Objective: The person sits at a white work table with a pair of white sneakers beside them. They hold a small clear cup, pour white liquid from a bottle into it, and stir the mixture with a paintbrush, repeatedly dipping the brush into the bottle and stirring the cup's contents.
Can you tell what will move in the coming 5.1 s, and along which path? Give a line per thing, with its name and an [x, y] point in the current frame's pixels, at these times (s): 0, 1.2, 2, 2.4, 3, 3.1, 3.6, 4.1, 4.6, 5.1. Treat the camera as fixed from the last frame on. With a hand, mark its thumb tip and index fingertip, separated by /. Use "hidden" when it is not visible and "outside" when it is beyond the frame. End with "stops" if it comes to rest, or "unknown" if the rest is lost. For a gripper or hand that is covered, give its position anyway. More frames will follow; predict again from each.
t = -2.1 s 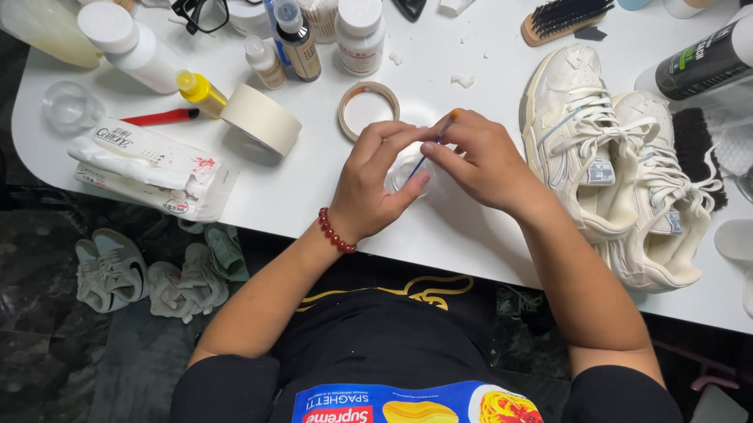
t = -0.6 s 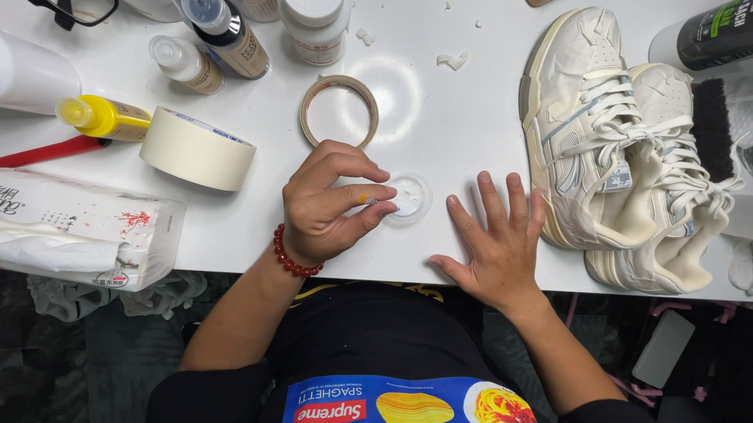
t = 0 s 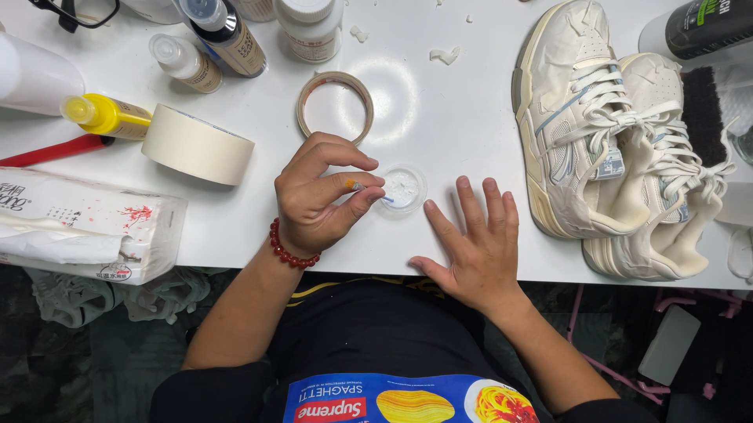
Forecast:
blue paintbrush with orange bristles: [369, 192] [367, 197] [366, 197] [370, 205] [371, 205] [372, 203] [368, 197] [370, 192] [371, 196] [394, 220]
left hand: [388, 191]/[379, 183] [381, 190]/[372, 187] [381, 192]/[369, 190] [388, 201]/[378, 190] [389, 203]/[380, 195] [389, 200]/[380, 195] [384, 197]/[371, 194] [387, 192]/[374, 188] [388, 198]/[378, 191] [412, 218]/[407, 203]
right hand: [413, 259]/[429, 205] [405, 197]/[410, 188] [403, 198]/[418, 195] [410, 197]/[420, 197] outside outside outside outside outside [427, 205]/[431, 184]

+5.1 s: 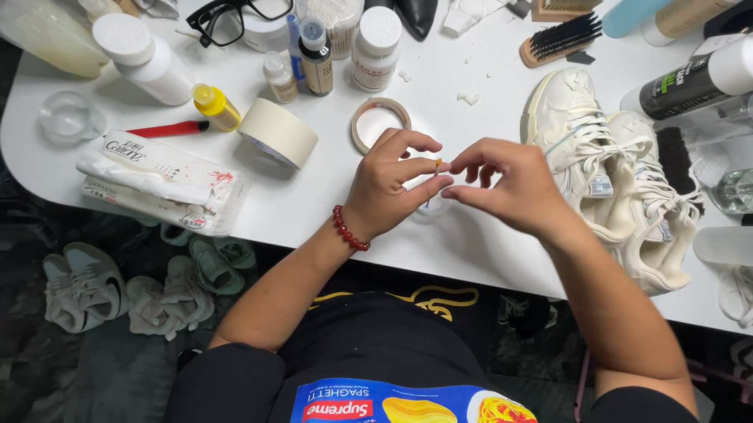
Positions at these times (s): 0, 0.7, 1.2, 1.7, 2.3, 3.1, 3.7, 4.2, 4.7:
blue paintbrush with orange bristles: [433, 183] [470, 181] [461, 193] [457, 188] [458, 191] [461, 188] [452, 191] [469, 181] [456, 195]
left hand: [447, 183]/[445, 170] [436, 244]/[435, 162] [428, 224]/[445, 162] [424, 225]/[444, 159] stops
right hand: [456, 183]/[461, 167] [456, 187]/[460, 182] [457, 194]/[458, 190] [453, 187]/[455, 185] [454, 189]/[456, 190] [453, 187]/[457, 190] [447, 188]/[450, 190] [452, 189]/[458, 191] [444, 199]/[449, 198]

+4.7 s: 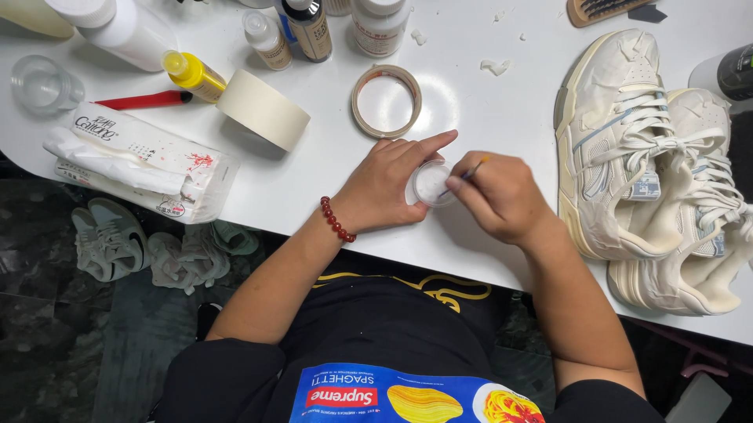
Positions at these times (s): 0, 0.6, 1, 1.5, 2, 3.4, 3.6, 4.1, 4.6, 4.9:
blue paintbrush with orange bristles: [464, 177] [478, 162] [465, 177] [473, 176] [483, 169] [461, 172] [475, 159] [484, 159] [499, 164] [490, 182]
left hand: [423, 205]/[454, 133] [424, 209]/[454, 136] [422, 209]/[453, 137] [420, 210]/[451, 137] [420, 210]/[452, 137] [418, 209]/[452, 137] [420, 209]/[455, 137] [421, 209]/[455, 138] [437, 215]/[443, 164] [442, 213]/[436, 167]
right hand: [449, 181]/[455, 180] [457, 169]/[462, 170] [453, 174]/[461, 176] [456, 175]/[461, 178] [462, 171]/[466, 174] [453, 170]/[456, 170] [458, 163]/[463, 166] [462, 166]/[464, 167] [482, 163]/[476, 171] [480, 177]/[477, 183]

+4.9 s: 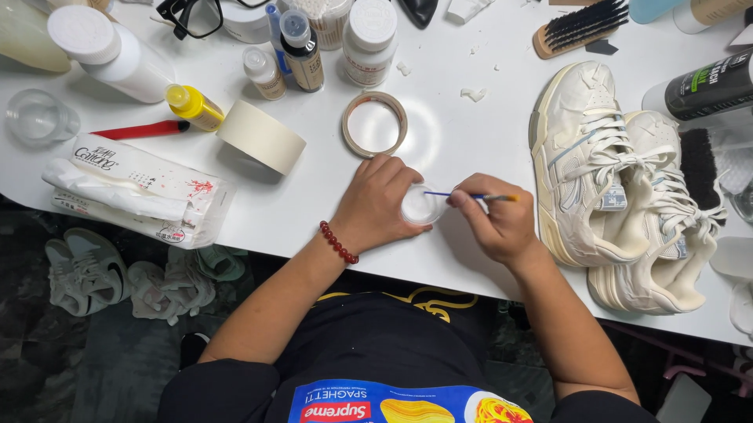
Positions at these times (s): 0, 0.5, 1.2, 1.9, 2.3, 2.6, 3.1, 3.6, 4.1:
blue paintbrush with orange bristles: [469, 196] [467, 192] [446, 203] [464, 188] [449, 200] [468, 190] [467, 186] [464, 196] [459, 199]
left hand: [427, 228]/[419, 185] [429, 225]/[418, 188] [428, 228]/[420, 187] [420, 224]/[430, 173] [410, 223]/[434, 170] stops
right hand: [460, 191]/[458, 197] [454, 192]/[456, 196] [437, 204]/[441, 206] [443, 191]/[448, 194] [442, 194]/[443, 195] [447, 193]/[448, 195] [451, 188]/[454, 193] [451, 194]/[453, 199] [446, 196]/[450, 201]

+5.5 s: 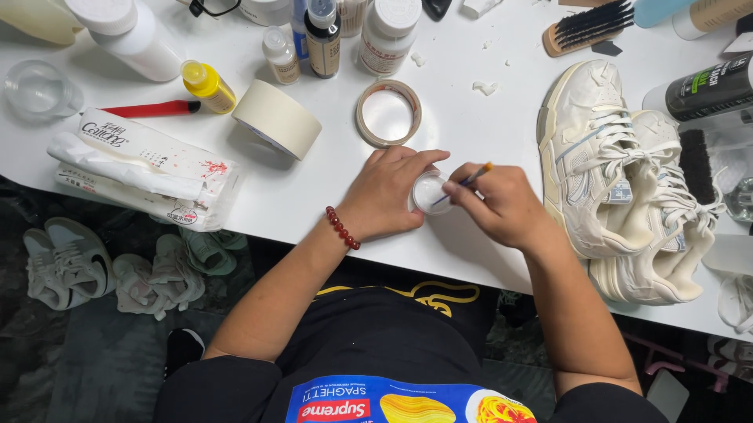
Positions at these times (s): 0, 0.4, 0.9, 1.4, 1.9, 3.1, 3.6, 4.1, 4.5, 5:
blue paintbrush with orange bristles: [461, 187] [466, 175] [461, 185] [460, 190] [468, 185] [483, 178] [486, 176] [482, 170] [482, 178] [481, 181]
left hand: [419, 218]/[445, 156] [418, 214]/[446, 155] [420, 214]/[448, 156] [420, 214]/[447, 155] [422, 214]/[442, 154] [432, 213]/[437, 173] stops
right hand: [448, 184]/[450, 186] [457, 176]/[458, 175] [457, 180]/[456, 179] [454, 186]/[453, 186] [456, 183]/[455, 183] [466, 181]/[466, 183] [468, 180]/[468, 183] [466, 175]/[467, 179] [464, 183]/[464, 184] [468, 181]/[466, 183]

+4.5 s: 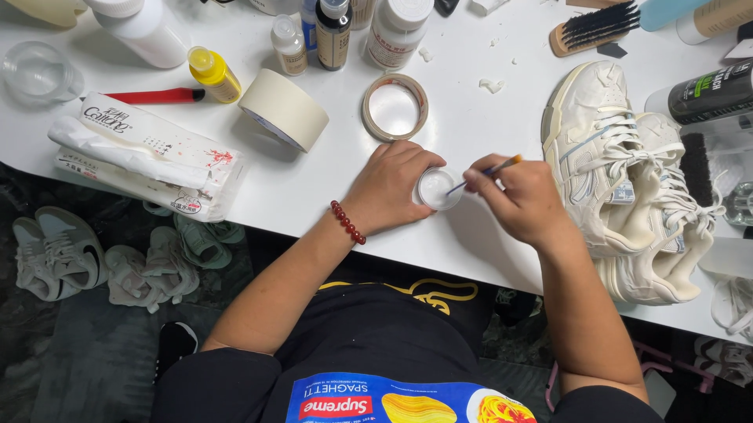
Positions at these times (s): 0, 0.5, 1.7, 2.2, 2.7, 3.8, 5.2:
blue paintbrush with orange bristles: [484, 175] [483, 178] [486, 167] [484, 161] [480, 168] [510, 180] [465, 193]
right hand: [466, 179]/[465, 181] [470, 178]/[468, 180] [465, 174]/[465, 178] [465, 168]/[465, 171] [466, 173]/[466, 174] [498, 175]/[497, 180] [459, 187]/[459, 186]

